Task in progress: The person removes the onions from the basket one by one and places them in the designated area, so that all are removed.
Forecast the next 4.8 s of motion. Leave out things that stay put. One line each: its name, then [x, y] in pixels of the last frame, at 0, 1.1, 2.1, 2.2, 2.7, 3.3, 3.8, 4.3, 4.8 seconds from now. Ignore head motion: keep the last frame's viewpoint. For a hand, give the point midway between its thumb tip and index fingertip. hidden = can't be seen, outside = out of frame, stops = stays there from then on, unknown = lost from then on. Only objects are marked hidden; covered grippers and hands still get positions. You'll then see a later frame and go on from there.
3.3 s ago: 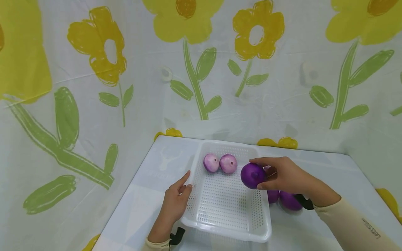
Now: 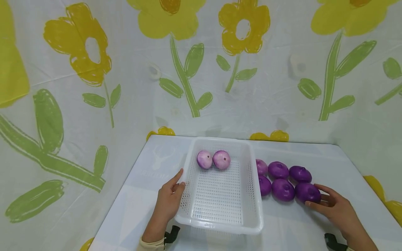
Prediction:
right hand: [311, 193] [310, 193] [313, 193] [314, 192] [322, 190] [287, 155] [234, 149] [214, 153] [207, 158]

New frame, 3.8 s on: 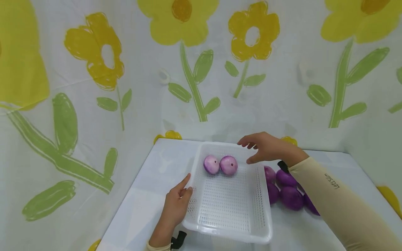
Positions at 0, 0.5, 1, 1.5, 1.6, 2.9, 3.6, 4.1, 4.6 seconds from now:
pale pink onion: [212, 165] [212, 165] [212, 165] [211, 165] [211, 165] [212, 170] [212, 170] [219, 170] [235, 169]
right hand: [242, 155] [222, 158] [214, 163] [209, 164] [210, 164] [207, 172] [209, 172] [216, 171] [232, 172]

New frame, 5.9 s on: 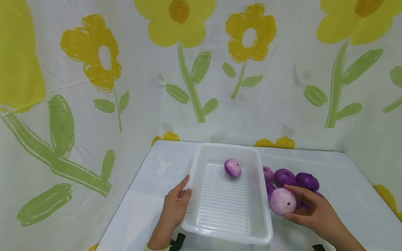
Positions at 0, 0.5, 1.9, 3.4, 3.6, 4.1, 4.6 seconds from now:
pale pink onion: [283, 202] [284, 206] [280, 215] stops
right hand: [284, 201] [286, 205] [280, 216] [282, 215] [282, 213] [288, 209] [287, 202]

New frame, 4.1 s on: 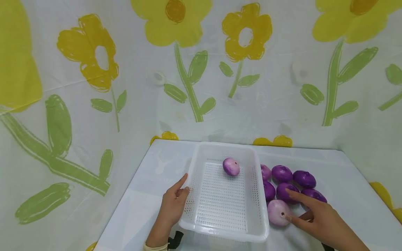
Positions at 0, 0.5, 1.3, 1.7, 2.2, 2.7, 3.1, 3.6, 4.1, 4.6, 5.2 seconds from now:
pink and purple onion: [231, 167] [231, 167] [231, 167] [231, 167] [231, 167] [231, 171] [229, 173] [229, 173] [231, 170] [236, 169] [245, 174]
right hand: [285, 207] [284, 200] [258, 167] [235, 164] [227, 167] [228, 170] [224, 173] [224, 172] [226, 170] [231, 170] [240, 174]

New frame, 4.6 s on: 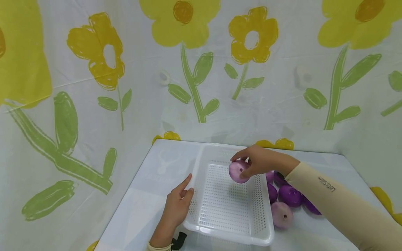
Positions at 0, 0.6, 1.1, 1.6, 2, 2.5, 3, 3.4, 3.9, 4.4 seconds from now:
pink and purple onion: [239, 171] [249, 175] [271, 188] [308, 207] [313, 215] [308, 225] [307, 226] [306, 223] [306, 220] [306, 219]
right hand: [234, 171] [244, 175] [270, 188] [307, 206] [314, 217] [310, 226] [311, 230] [311, 228] [310, 225] [314, 225]

